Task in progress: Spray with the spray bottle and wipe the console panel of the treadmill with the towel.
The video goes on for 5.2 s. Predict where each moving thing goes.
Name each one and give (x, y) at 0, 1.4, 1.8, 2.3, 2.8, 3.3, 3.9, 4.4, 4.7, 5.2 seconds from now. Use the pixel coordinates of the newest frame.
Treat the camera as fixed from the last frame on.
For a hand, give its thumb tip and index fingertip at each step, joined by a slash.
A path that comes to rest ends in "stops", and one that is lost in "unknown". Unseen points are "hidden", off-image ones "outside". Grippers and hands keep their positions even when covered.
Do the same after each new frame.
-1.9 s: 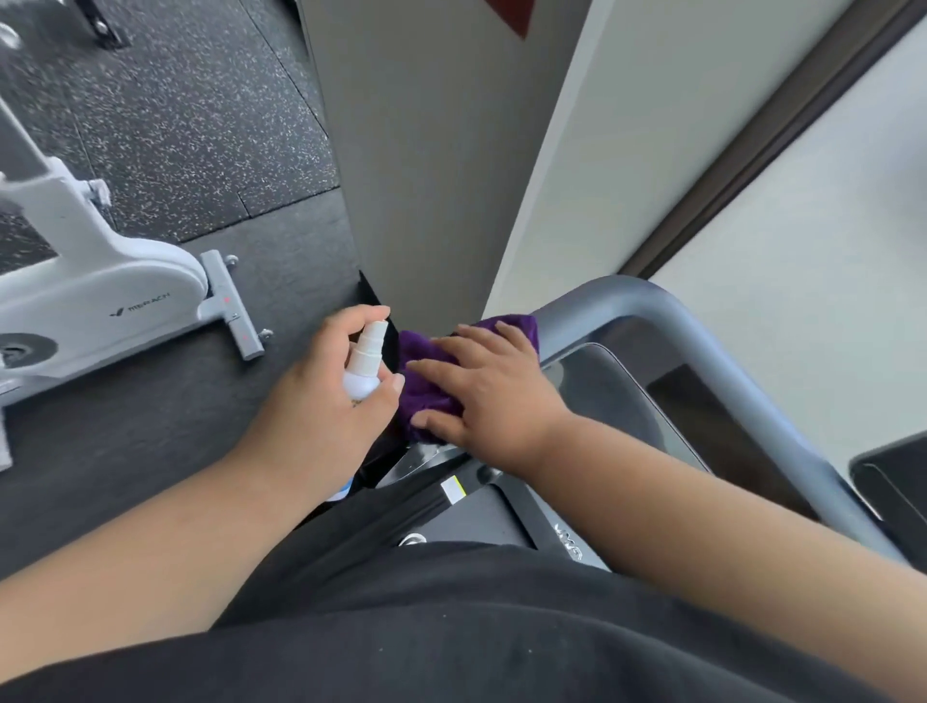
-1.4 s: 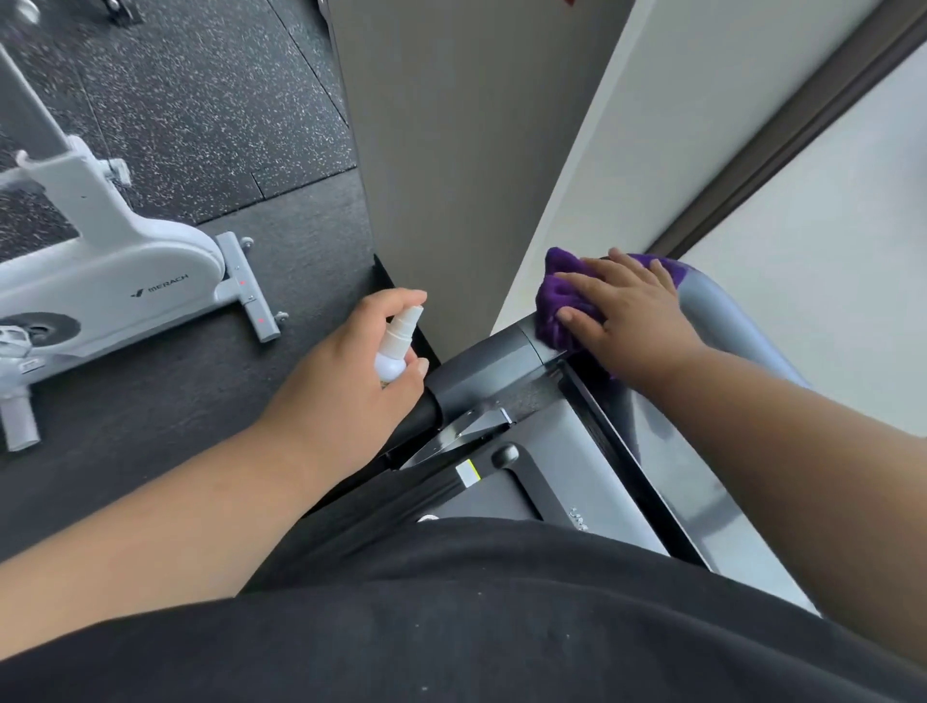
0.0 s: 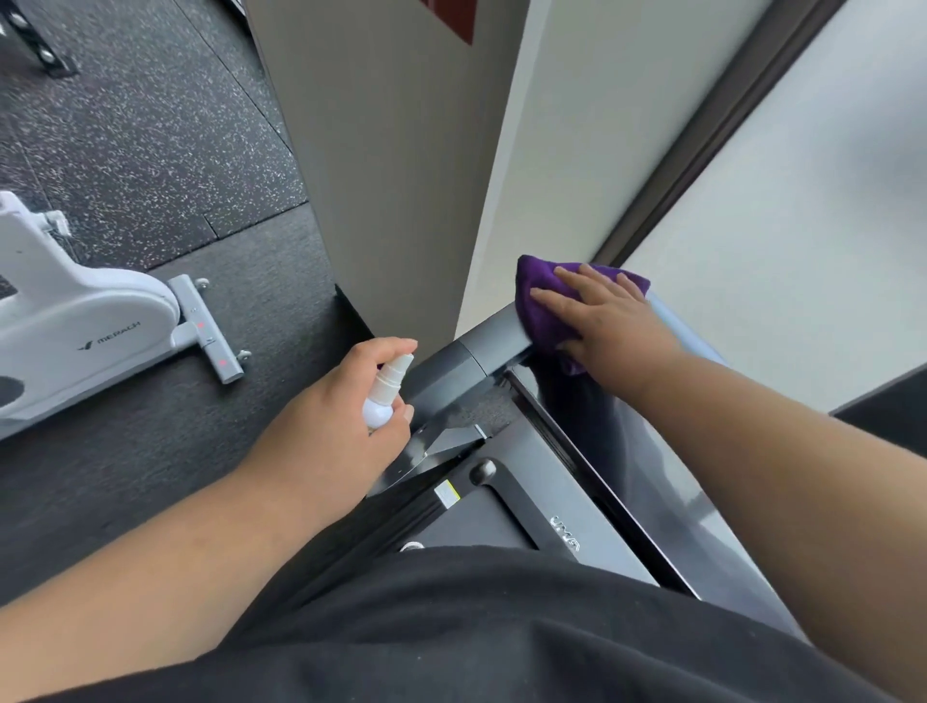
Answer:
small white spray bottle: (378, 407) (480, 342) (496, 347) (483, 339) (580, 327) (546, 339) (549, 357) (452, 363) (402, 372) (424, 369)
purple towel: (562, 304) (548, 302) (642, 318) (537, 299) (627, 299) (686, 339) (716, 373) (580, 284) (485, 334) (478, 350)
left hand: (404, 412)/(406, 351) (501, 357)/(530, 301) (516, 362)/(551, 305) (505, 356)/(542, 296) (592, 348)/(647, 289) (563, 362)/(612, 303) (567, 378)/(612, 322) (476, 375)/(500, 315) (431, 375)/(443, 317) (452, 374)/(461, 311)
right hand: (560, 338)/(538, 280) (541, 357)/(529, 273) (620, 332)/(649, 296) (535, 343)/(495, 284) (602, 328)/(622, 266) (630, 363)/(672, 303) (668, 410)/(709, 349) (575, 326)/(554, 261) (499, 378)/(450, 325) (485, 391)/(446, 338)

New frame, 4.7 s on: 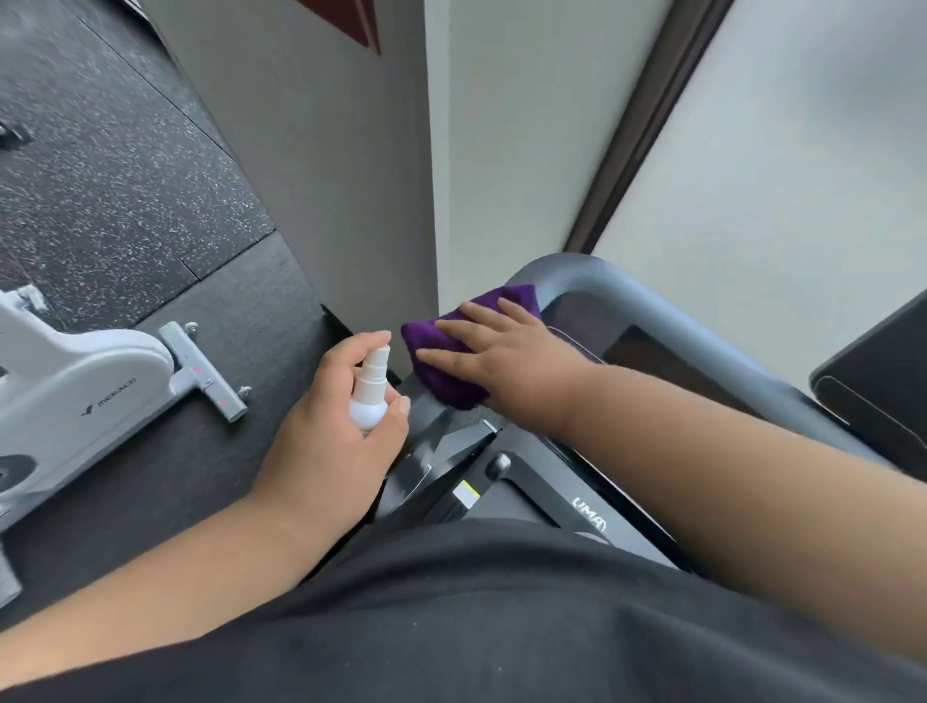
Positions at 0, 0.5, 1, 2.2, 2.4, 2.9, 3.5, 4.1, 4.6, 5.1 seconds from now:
small white spray bottle: (368, 409) (390, 402) (314, 433) (749, 504) (829, 538) outside (864, 526) (698, 404) (899, 526) outside
purple towel: (458, 345) (453, 362) (428, 379) outside outside outside (921, 524) (720, 362) (895, 514) outside
left hand: (402, 403)/(398, 347) (422, 398)/(415, 337) (349, 426)/(330, 376) (758, 525)/(845, 494) (826, 557)/outside outside (867, 538)/outside (705, 425)/(772, 379) (895, 552)/outside outside
right hand: (480, 386)/(420, 343) (468, 402)/(419, 356) (437, 439)/(393, 380) (905, 613)/outside outside outside (850, 554)/(889, 486) (650, 394)/(675, 324) (846, 547)/(877, 478) outside

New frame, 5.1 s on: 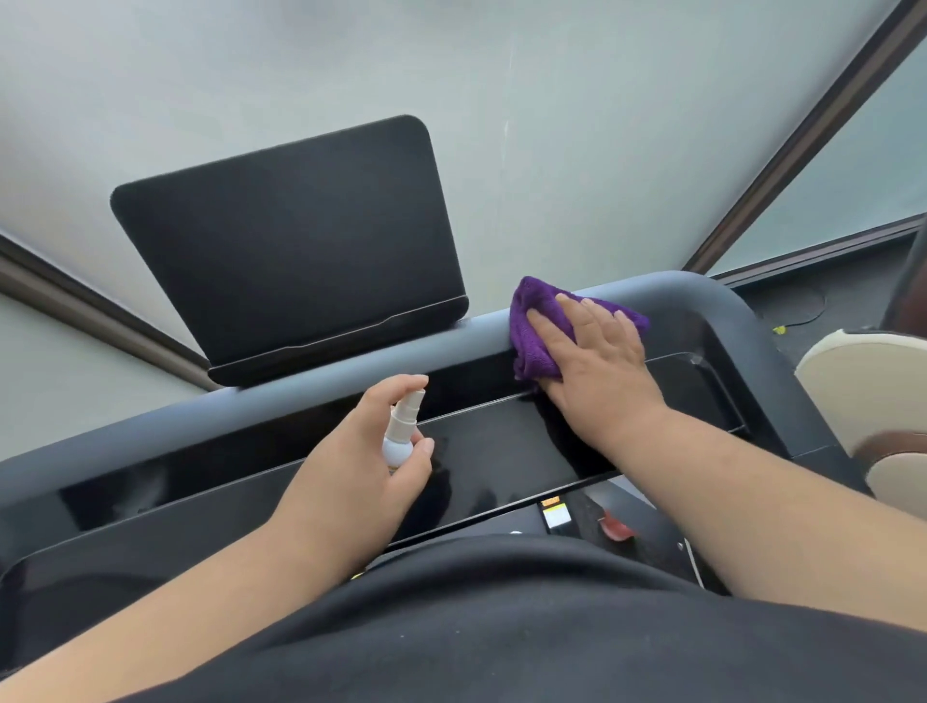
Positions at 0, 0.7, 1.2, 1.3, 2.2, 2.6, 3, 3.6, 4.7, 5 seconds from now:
small white spray bottle: (398, 445) (464, 422) (365, 459) (335, 472) (136, 483) (212, 433) (333, 395) hidden (408, 404) (313, 505)
purple towel: (553, 326) (569, 318) (459, 360) (429, 371) (271, 535) (296, 521) (367, 518) (503, 471) (545, 316) (472, 355)
left hand: (425, 448)/(430, 387) (488, 425)/(496, 360) (397, 453)/(394, 390) (368, 464)/(359, 400) (165, 478)/(139, 424) (213, 429)/(212, 385) (337, 399)/(340, 357) (526, 331)/(542, 302) (430, 401)/(415, 345) (342, 494)/(312, 439)
right hand: (537, 366)/(536, 306) (555, 359)/(546, 302) (460, 416)/(429, 360) (431, 428)/(398, 373) (302, 578)/(251, 519) (320, 568)/(284, 504) (387, 566)/(354, 500) (513, 504)/(492, 453) (543, 355)/(536, 307) (462, 402)/(457, 353)

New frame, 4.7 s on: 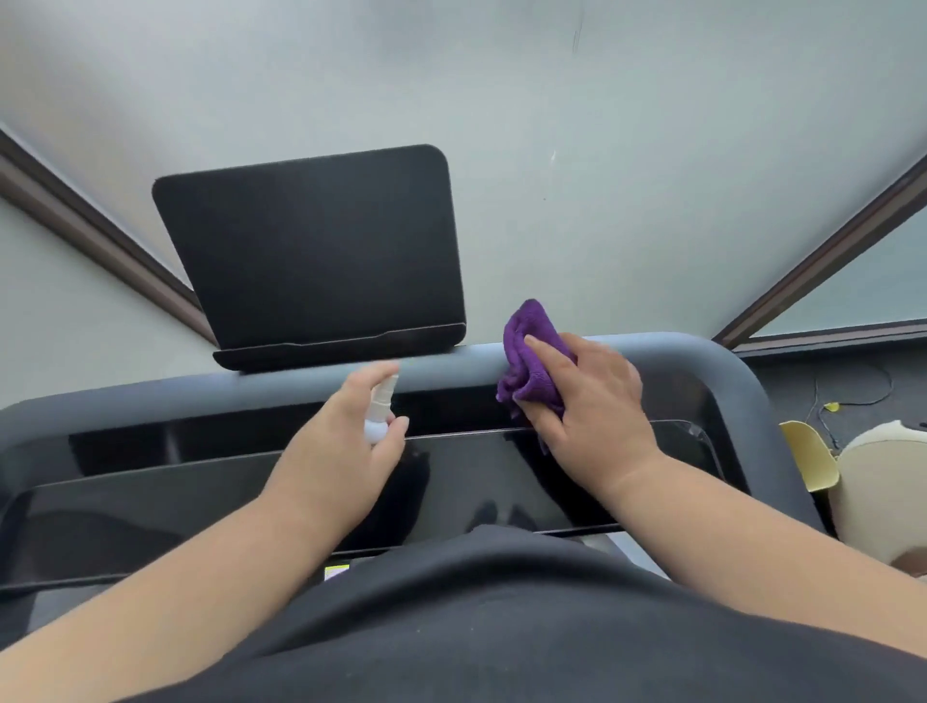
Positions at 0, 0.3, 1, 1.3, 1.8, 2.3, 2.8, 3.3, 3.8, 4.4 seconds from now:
small white spray bottle: (377, 423) (265, 504) (95, 543) (6, 553) outside outside (11, 513) outside outside (5, 525)
purple towel: (533, 359) (456, 384) (245, 413) (158, 405) (181, 421) (201, 435) (188, 426) (105, 404) (82, 407) (306, 412)
left hand: (401, 424)/(394, 367) (298, 497)/(277, 441) (138, 530)/(103, 474) (54, 539)/(13, 484) (47, 526)/(7, 470) (30, 514)/(15, 455) (49, 505)/(49, 447) (42, 523)/(18, 466) outside (38, 526)/(39, 460)
right hand: (521, 399)/(528, 348) (435, 429)/(444, 379) (250, 463)/(235, 403) (144, 458)/(130, 386) (177, 468)/(161, 407) (189, 482)/(189, 426) (184, 481)/(169, 417) (70, 442)/(91, 365) (50, 444)/(66, 372) (317, 457)/(296, 393)

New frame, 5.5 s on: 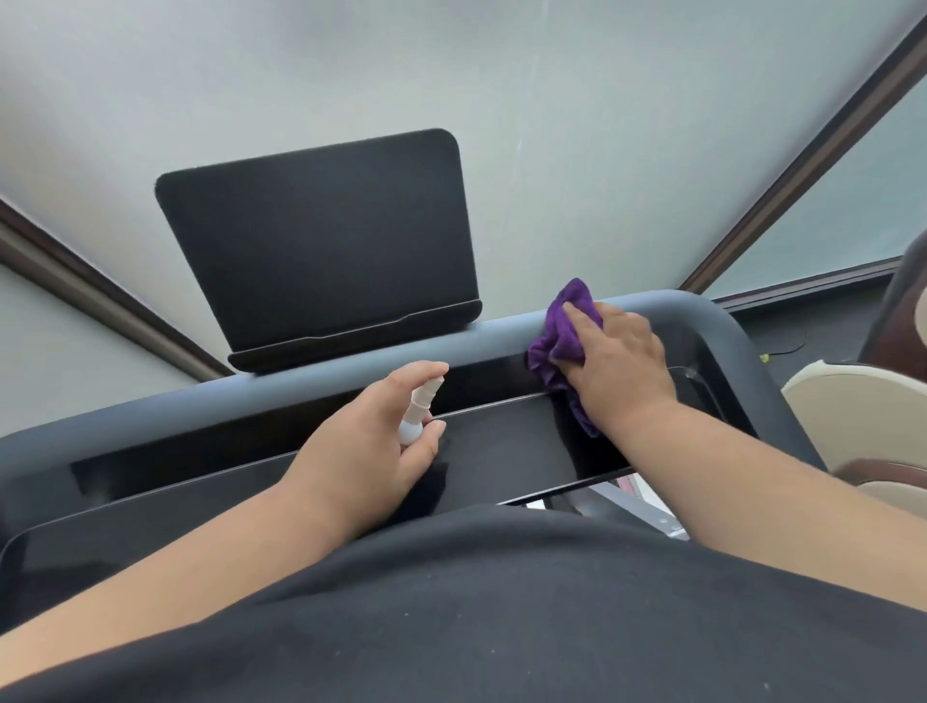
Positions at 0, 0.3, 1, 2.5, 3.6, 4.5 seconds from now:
small white spray bottle: (411, 425) (447, 430) (522, 415) (771, 416) (647, 300) (624, 399)
purple towel: (566, 342) (505, 350) (581, 315) (798, 492) (727, 421) (730, 362)
left hand: (434, 433)/(437, 369) (470, 437)/(473, 375) (537, 424)/(556, 364) (766, 422)/(802, 399) (636, 309)/(652, 280) (640, 405)/(652, 356)
right hand: (554, 353)/(569, 302) (497, 375)/(499, 314) (573, 339)/(579, 288) (785, 528)/(801, 481) (731, 466)/(726, 408) (705, 374)/(754, 322)

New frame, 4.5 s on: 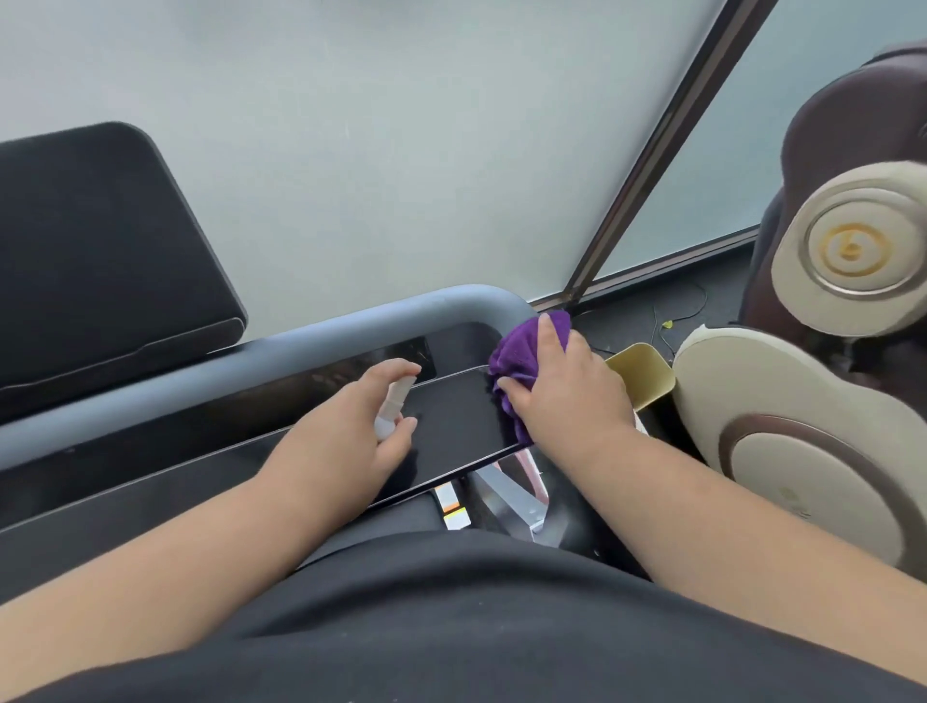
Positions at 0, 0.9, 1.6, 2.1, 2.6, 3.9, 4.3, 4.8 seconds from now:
small white spray bottle: (387, 417) (334, 447) (318, 445) (259, 477) (258, 485) (240, 507) (239, 511) (232, 522)
purple towel: (527, 357) (441, 306) (440, 318) (313, 334) (424, 311) (248, 377) (418, 308) (245, 366)
left hand: (410, 420)/(413, 366) (362, 442)/(357, 386) (348, 436)/(335, 377) (294, 466)/(274, 403) (290, 470)/(271, 411) (279, 491)/(260, 425) (280, 492)/(263, 430) (274, 502)/(255, 438)
right hand: (501, 372)/(550, 312) (428, 292)/(425, 287) (428, 321)/(422, 279) (273, 367)/(268, 325) (428, 320)/(412, 279) (267, 411)/(230, 360) (426, 314)/(415, 286) (273, 381)/(242, 344)

